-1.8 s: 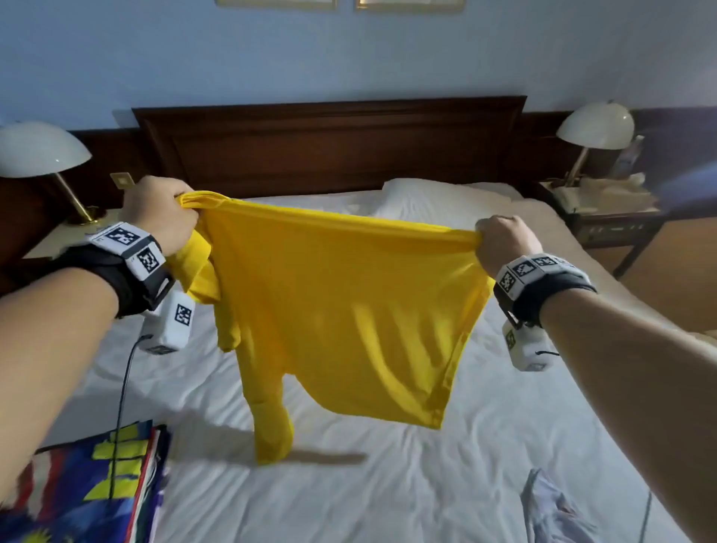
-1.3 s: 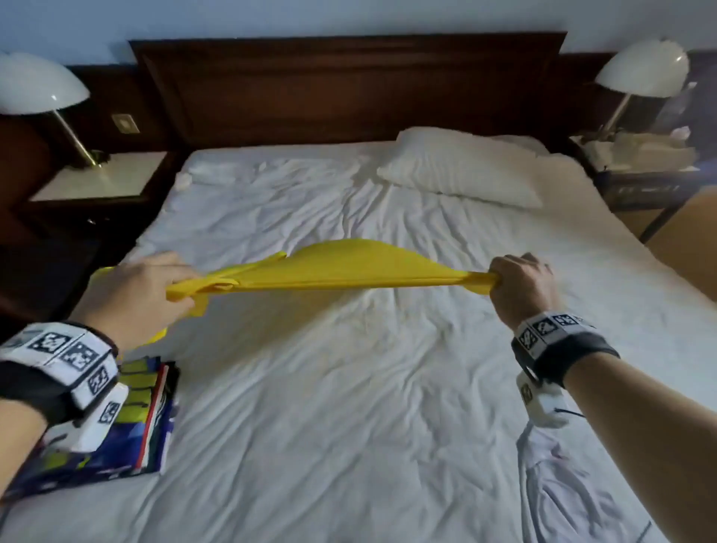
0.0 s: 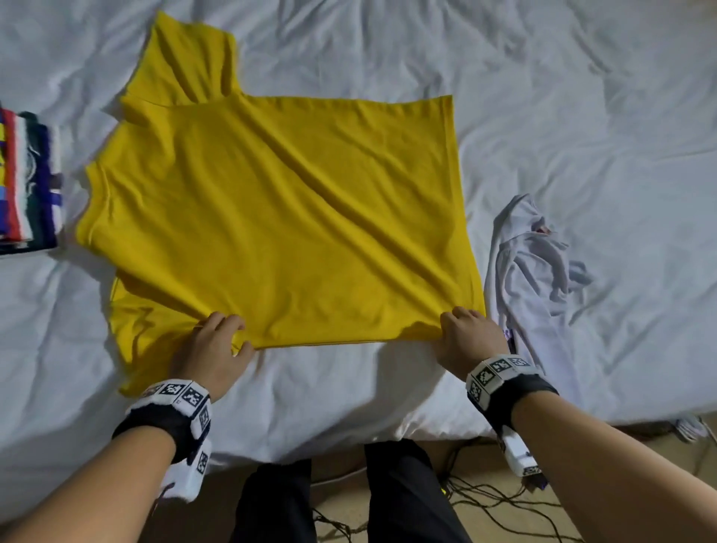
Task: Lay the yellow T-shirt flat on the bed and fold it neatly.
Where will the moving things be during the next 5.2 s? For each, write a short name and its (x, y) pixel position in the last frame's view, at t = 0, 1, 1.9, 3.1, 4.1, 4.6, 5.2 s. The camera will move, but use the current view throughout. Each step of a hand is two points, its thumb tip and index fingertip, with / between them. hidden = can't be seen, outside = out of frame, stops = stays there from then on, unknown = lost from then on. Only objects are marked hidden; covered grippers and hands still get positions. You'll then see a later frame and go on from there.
yellow T-shirt: (286, 222) (219, 235) (241, 241) (190, 233) (255, 231) (266, 222) (270, 216)
left hand: (244, 345)/(241, 336) (83, 395)/(79, 397) (120, 453)/(95, 471) (79, 257)/(61, 273) (110, 367)/(93, 359) (193, 372)/(211, 359) (197, 337)/(204, 337)
right hand: (442, 341)/(449, 341) (192, 382)/(193, 382) (192, 418)/(208, 422) (84, 160)/(80, 163) (307, 359)/(303, 335) (450, 346)/(452, 333) (411, 332)/(410, 332)

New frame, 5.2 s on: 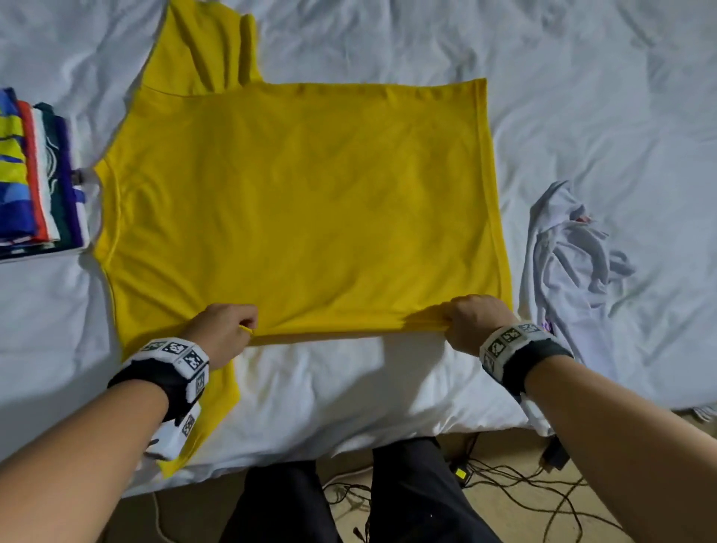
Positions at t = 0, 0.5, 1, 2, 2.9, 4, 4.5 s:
yellow T-shirt: (305, 210) (303, 181) (301, 164) (301, 165) (306, 248) (279, 296) (241, 314)
left hand: (235, 336)/(243, 336) (239, 220)/(244, 221) (241, 177)/(252, 176) (328, 257)/(316, 203) (193, 347)/(245, 311) (97, 310)/(89, 293) (114, 393)/(120, 385)
right hand: (451, 327)/(448, 327) (464, 213)/(457, 219) (455, 165)/(443, 161) (445, 218)/(468, 184) (477, 305)/(454, 296) (233, 333)/(247, 321) (218, 241)/(220, 228)

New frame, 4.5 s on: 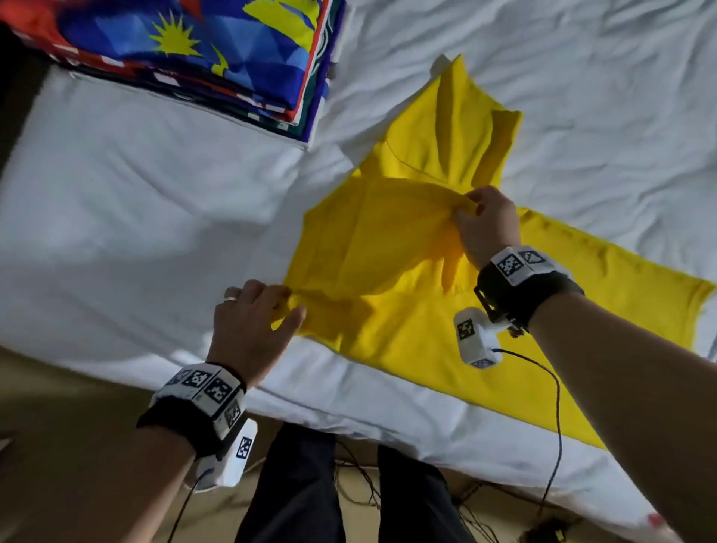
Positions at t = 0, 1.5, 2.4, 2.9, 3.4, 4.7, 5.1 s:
yellow T-shirt: (459, 297) (446, 313) (479, 315) (494, 303) (502, 314) stops
left hand: (301, 310)/(288, 300) (269, 322)/(259, 325) (329, 332)/(303, 279) (314, 334)/(301, 285) (302, 323)/(306, 315) (391, 299)/(369, 276) (485, 256)/(481, 244)
right hand: (460, 210)/(460, 197) (398, 253)/(397, 215) (403, 180)/(394, 171) (467, 352)/(471, 351) (462, 383)/(463, 383) (539, 348)/(545, 337) (641, 317)/(631, 310)

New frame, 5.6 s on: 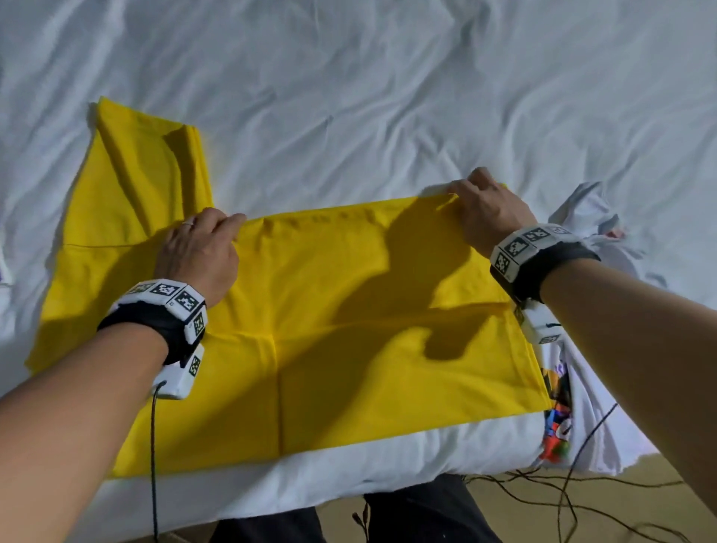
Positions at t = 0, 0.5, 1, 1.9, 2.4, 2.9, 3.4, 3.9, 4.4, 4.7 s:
yellow T-shirt: (286, 334) (283, 347) (275, 366) (285, 358) (285, 358) (319, 356) (252, 380) (280, 372) (274, 392) (284, 375)
left hand: (226, 249)/(238, 218) (196, 280)/(194, 265) (235, 393)/(212, 398) (313, 374)/(282, 313) (308, 389)/(282, 320) (100, 476)/(91, 420) (18, 481)/(54, 445) (99, 487)/(86, 509) (71, 499)/(67, 512) (89, 509)/(85, 523)
right hand: (470, 204)/(450, 190) (513, 242)/(505, 232) (501, 358)/(500, 360) (362, 371)/(365, 319) (443, 348)/(463, 300) (201, 285)/(238, 276) (53, 405)/(38, 380) (180, 477)/(201, 470) (164, 479)/(172, 488) (206, 484)/(214, 473)

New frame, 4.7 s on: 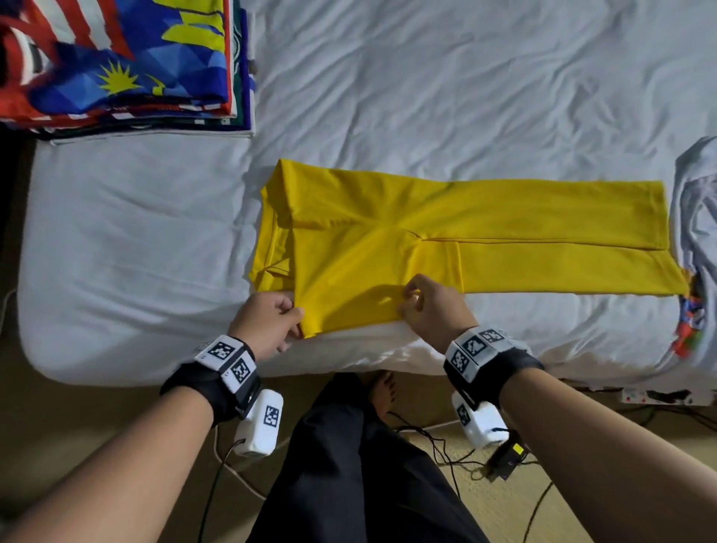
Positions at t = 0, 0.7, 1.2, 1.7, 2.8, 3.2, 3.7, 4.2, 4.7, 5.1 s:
yellow T-shirt: (462, 237) (461, 236) (459, 237) (452, 238) (449, 236) (449, 236) (449, 236) (473, 232) (466, 225) (370, 237)
left hand: (301, 307)/(297, 317) (300, 213)/(302, 185) (303, 224)/(298, 178) (309, 179)/(292, 185) (362, 221)/(355, 182) (446, 263)/(441, 235) (621, 312)/(612, 290) (653, 301)/(657, 285) (558, 249)/(546, 264) (340, 266)/(337, 270)
right hand: (402, 302)/(407, 296) (296, 300)/(308, 289) (336, 292)/(337, 290) (441, 183)/(433, 181) (411, 223)/(424, 192) (544, 218)/(542, 202) (649, 202)/(636, 190) (659, 189)/(648, 189) (546, 141)/(545, 139) (353, 165)/(352, 162)

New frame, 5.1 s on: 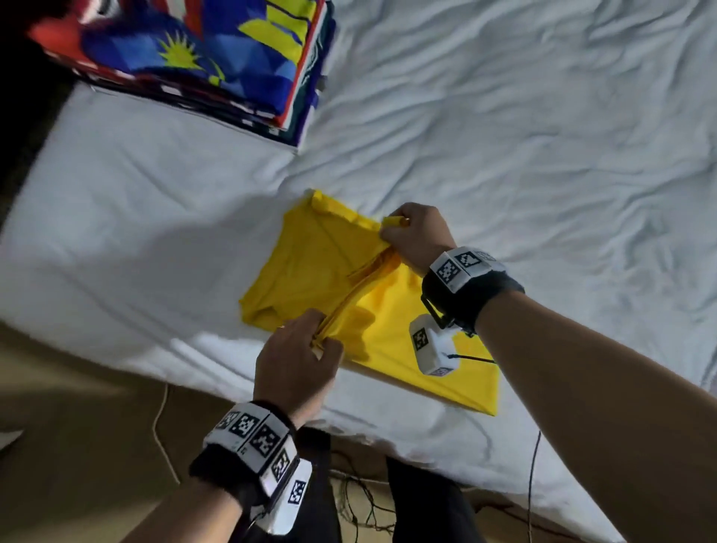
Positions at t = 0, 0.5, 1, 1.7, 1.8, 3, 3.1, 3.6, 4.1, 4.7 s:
yellow T-shirt: (375, 308) (340, 292) (371, 292) (381, 282) (394, 249) (366, 322) (367, 320) (320, 225) outside (185, 3)
left hand: (331, 340)/(327, 340) (254, 315)/(244, 299) (335, 244)/(324, 198) (333, 210)/(322, 205) (331, 179)/(318, 178) (293, 307)/(260, 304) (293, 309)/(274, 311) (212, 188)/(211, 160) outside outside
right hand: (386, 228)/(386, 225) (315, 176)/(324, 191) (429, 302)/(448, 269) (475, 272)/(482, 269) (494, 255)/(506, 249) (440, 342)/(466, 331) (434, 345)/(454, 340) (410, 227)/(429, 216) outside (270, 17)/(297, 24)

